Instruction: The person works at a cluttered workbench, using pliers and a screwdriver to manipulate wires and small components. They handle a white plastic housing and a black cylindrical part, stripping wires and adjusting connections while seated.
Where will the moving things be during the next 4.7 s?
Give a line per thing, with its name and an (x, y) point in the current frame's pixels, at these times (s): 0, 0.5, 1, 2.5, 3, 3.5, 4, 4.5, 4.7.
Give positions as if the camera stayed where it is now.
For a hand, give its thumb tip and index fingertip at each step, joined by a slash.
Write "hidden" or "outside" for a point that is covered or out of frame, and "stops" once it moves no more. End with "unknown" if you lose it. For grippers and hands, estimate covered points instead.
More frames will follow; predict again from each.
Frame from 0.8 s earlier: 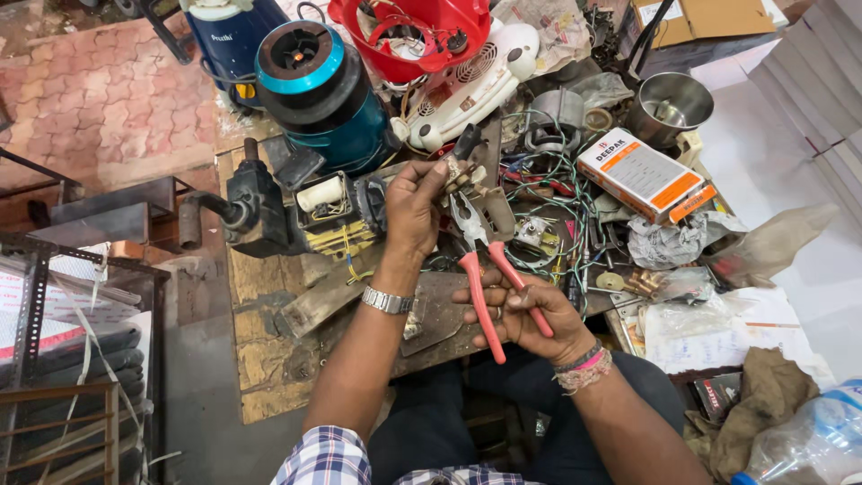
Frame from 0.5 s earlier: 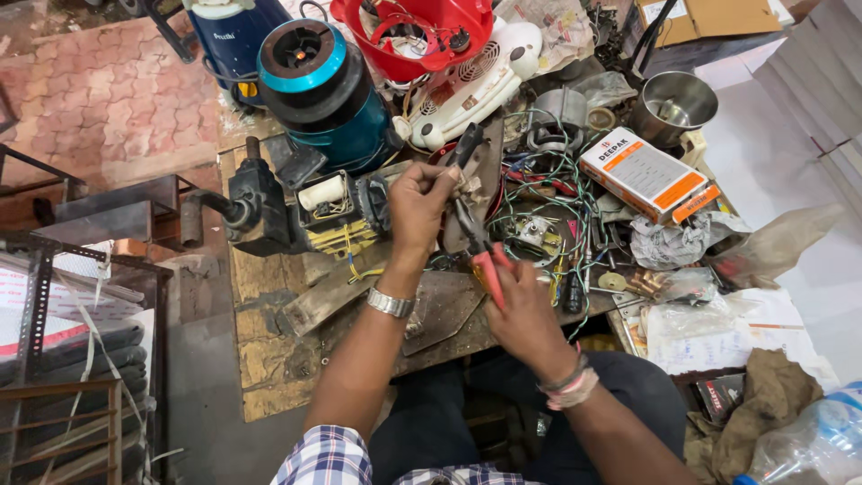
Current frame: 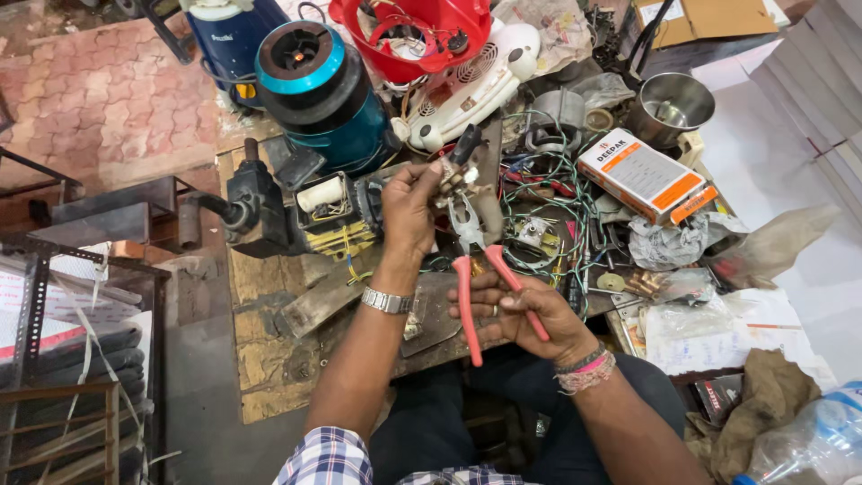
red-handled pliers: (478, 260) (481, 261) (486, 257) (494, 253) (483, 264) (484, 262) (493, 254) (495, 250) (486, 262)
white slotted plastic housing: (488, 210) (482, 214) (483, 211) (459, 222) (479, 206) (495, 206) (490, 206) (451, 233) (476, 205)
left hand: (434, 167)/(435, 167) (444, 170)/(444, 173) (445, 170)/(443, 176) (444, 171)/(440, 181) (431, 161)/(430, 167) (433, 167)/(435, 173) (449, 172)/(445, 182) (444, 171)/(436, 187) (433, 163)/(431, 172)
right hand: (509, 301)/(468, 277) (490, 300)/(475, 281) (489, 301)/(488, 251) (509, 301)/(500, 253) (501, 311)/(472, 281) (518, 307)/(477, 283) (499, 303)/(496, 254) (514, 296)/(501, 252) (498, 306)/(481, 270)

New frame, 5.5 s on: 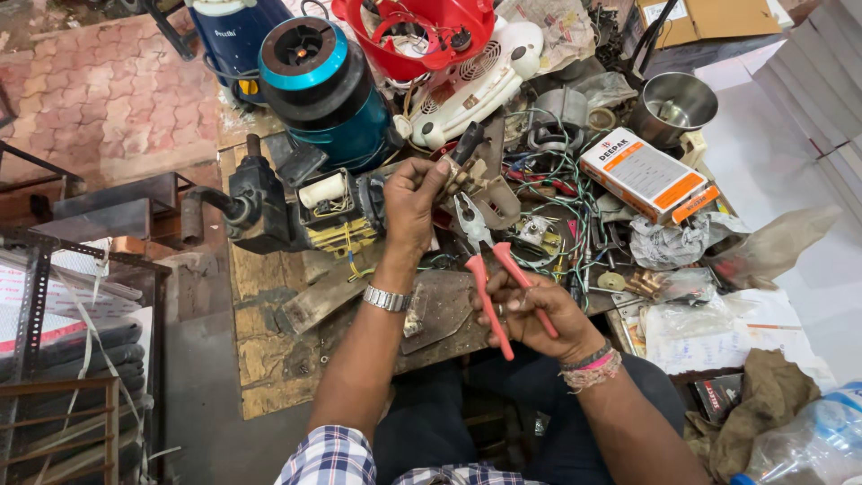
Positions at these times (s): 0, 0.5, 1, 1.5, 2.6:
red-handled pliers: (489, 259) (499, 253) (560, 304) (589, 301) (581, 252)
small metal thermostat switch: (457, 174) (435, 178) (421, 200) (421, 213) (440, 228)
white slotted plastic housing: (496, 203) (438, 220) (439, 230) (450, 287) (450, 287)
left hand: (441, 165)/(441, 172) (429, 160)/(420, 173) (404, 174)/(405, 180) (405, 186)/(404, 197) (445, 239)/(439, 207)
right hand: (518, 304)/(491, 290) (512, 300)/(502, 257) (586, 352)/(575, 321) (613, 330)/(597, 300) (478, 263)/(461, 228)

